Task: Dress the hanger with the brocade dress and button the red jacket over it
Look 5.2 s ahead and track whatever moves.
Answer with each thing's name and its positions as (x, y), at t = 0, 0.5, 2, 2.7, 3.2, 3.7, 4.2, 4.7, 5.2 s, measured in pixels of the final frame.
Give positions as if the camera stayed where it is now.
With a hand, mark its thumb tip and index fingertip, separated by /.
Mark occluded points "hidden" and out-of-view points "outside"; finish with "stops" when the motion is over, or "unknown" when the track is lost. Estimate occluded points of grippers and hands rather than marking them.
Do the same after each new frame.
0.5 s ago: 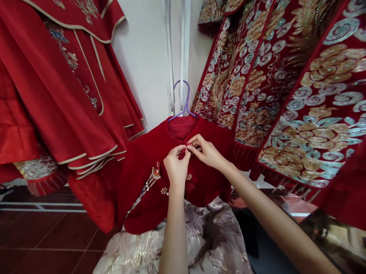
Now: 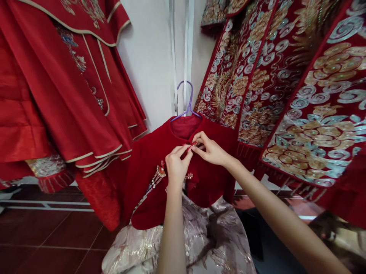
left hand: (191, 150)/(192, 145) (192, 151)/(192, 145) (166, 172)/(159, 166) (166, 172)/(165, 165) (164, 170)/(162, 166) (165, 172)/(164, 166) (167, 171)/(165, 166) (165, 171)/(163, 166) (177, 194)/(179, 190)
right hand: (193, 149)/(194, 143) (191, 144)/(194, 141) (198, 185)/(198, 167) (176, 175)/(168, 166) (171, 171)/(171, 168) (173, 173)/(169, 166) (172, 169)/(169, 165) (180, 172)/(176, 165) (194, 188)/(191, 182)

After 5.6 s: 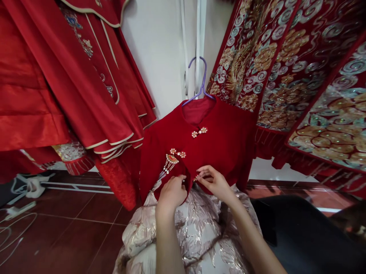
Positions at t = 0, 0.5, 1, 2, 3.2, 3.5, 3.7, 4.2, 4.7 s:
left hand: (183, 188)/(189, 178) (181, 182)/(184, 178) (185, 176)/(182, 175) (184, 173)/(185, 173) (188, 179)/(188, 176) (188, 178)/(187, 177) (178, 168)/(177, 163) (185, 178)/(187, 175) (190, 180)/(188, 178)
right hand: (198, 177)/(198, 172) (199, 181)/(197, 176) (198, 176)/(195, 172) (192, 175)/(189, 172) (192, 175)/(190, 174) (192, 175)/(190, 174) (203, 170)/(203, 168) (199, 171)/(197, 170) (194, 177)/(194, 175)

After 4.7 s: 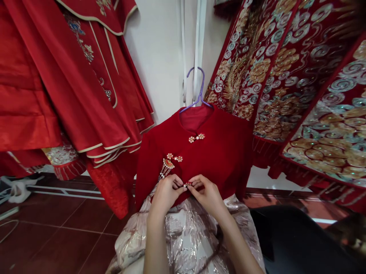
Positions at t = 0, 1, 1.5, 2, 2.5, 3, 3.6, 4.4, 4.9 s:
red velvet jacket: (196, 152) (196, 152) (198, 152) (200, 154) (206, 155) (205, 154) (198, 128) (203, 127) (220, 139)
purple hanger: (200, 98) (200, 98) (200, 98) (200, 98) (200, 98) (200, 98) (200, 98) (200, 98) (199, 109)
left hand: (186, 188)/(184, 186) (176, 159)/(176, 158) (178, 157)/(180, 157) (196, 141)/(197, 137) (201, 140)/(200, 139) (197, 131)/(196, 128) (176, 146)/(172, 146) (160, 146)/(148, 141) (160, 142)/(152, 134)
right hand: (190, 186)/(190, 183) (199, 189)/(198, 186) (197, 189)/(196, 187) (220, 195)/(218, 194) (232, 191)/(222, 187) (215, 145)/(210, 131) (220, 141)/(226, 127) (233, 121)/(238, 130) unknown

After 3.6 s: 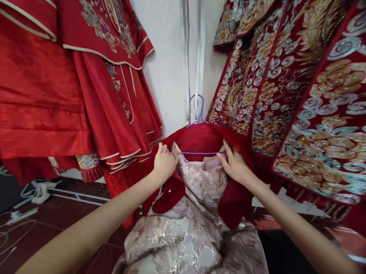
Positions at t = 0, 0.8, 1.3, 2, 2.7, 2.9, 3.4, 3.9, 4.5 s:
red velvet jacket: (197, 143) (202, 142) (213, 153) (162, 190) stops
pale pink brocade dress: (194, 225) (194, 225) (194, 225) (194, 221) (194, 226) (192, 230) (196, 235) (196, 238) (205, 233)
left hand: (180, 157)/(177, 157) (166, 157)/(157, 152) (167, 153)/(160, 147) (173, 139)/(170, 142) (157, 149)/(158, 153) (159, 158)/(163, 158) (180, 143)/(182, 150) (171, 146)/(175, 149) (183, 155)/(185, 163)
right hand: (219, 155)/(226, 142) (231, 137)/(238, 144) unknown

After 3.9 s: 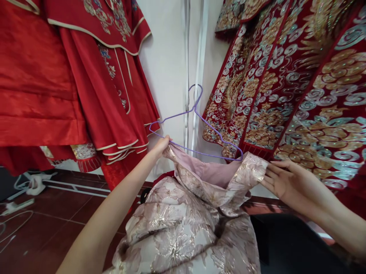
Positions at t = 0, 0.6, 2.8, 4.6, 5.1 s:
red velvet jacket: (163, 177) (163, 177) hidden (165, 157) (198, 144)
pale pink brocade dress: (192, 221) (200, 218) (197, 201) stops
left hand: (169, 137)/(172, 140) (181, 146)/(183, 154) unknown
right hand: (270, 163)/(264, 161) (236, 129)/(235, 133) unknown

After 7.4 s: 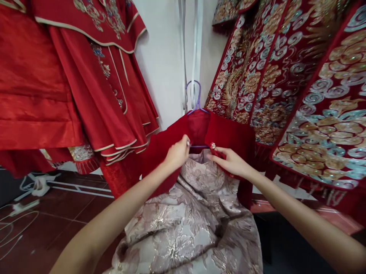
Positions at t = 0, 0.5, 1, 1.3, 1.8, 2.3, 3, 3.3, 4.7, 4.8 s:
red velvet jacket: (203, 139) (200, 142) (198, 148) (199, 150) (199, 151) stops
left hand: (187, 139)/(187, 136) (197, 134)/(196, 131) (202, 145)/(199, 135) (199, 149)/(194, 146) (202, 150)/(200, 147) (205, 148)/(203, 146) (204, 148)/(205, 147) (203, 146)/(204, 147) (192, 163)/(192, 160) (186, 164)/(183, 159)
right hand: (209, 156)/(208, 157) (211, 148)/(212, 138) (211, 147)/(212, 144) (209, 147)/(207, 141) (209, 147)/(206, 143) (209, 146)/(206, 141) (206, 146)/(209, 135) (206, 145)/(208, 133) (224, 175)/(222, 171) (219, 175)/(220, 169)

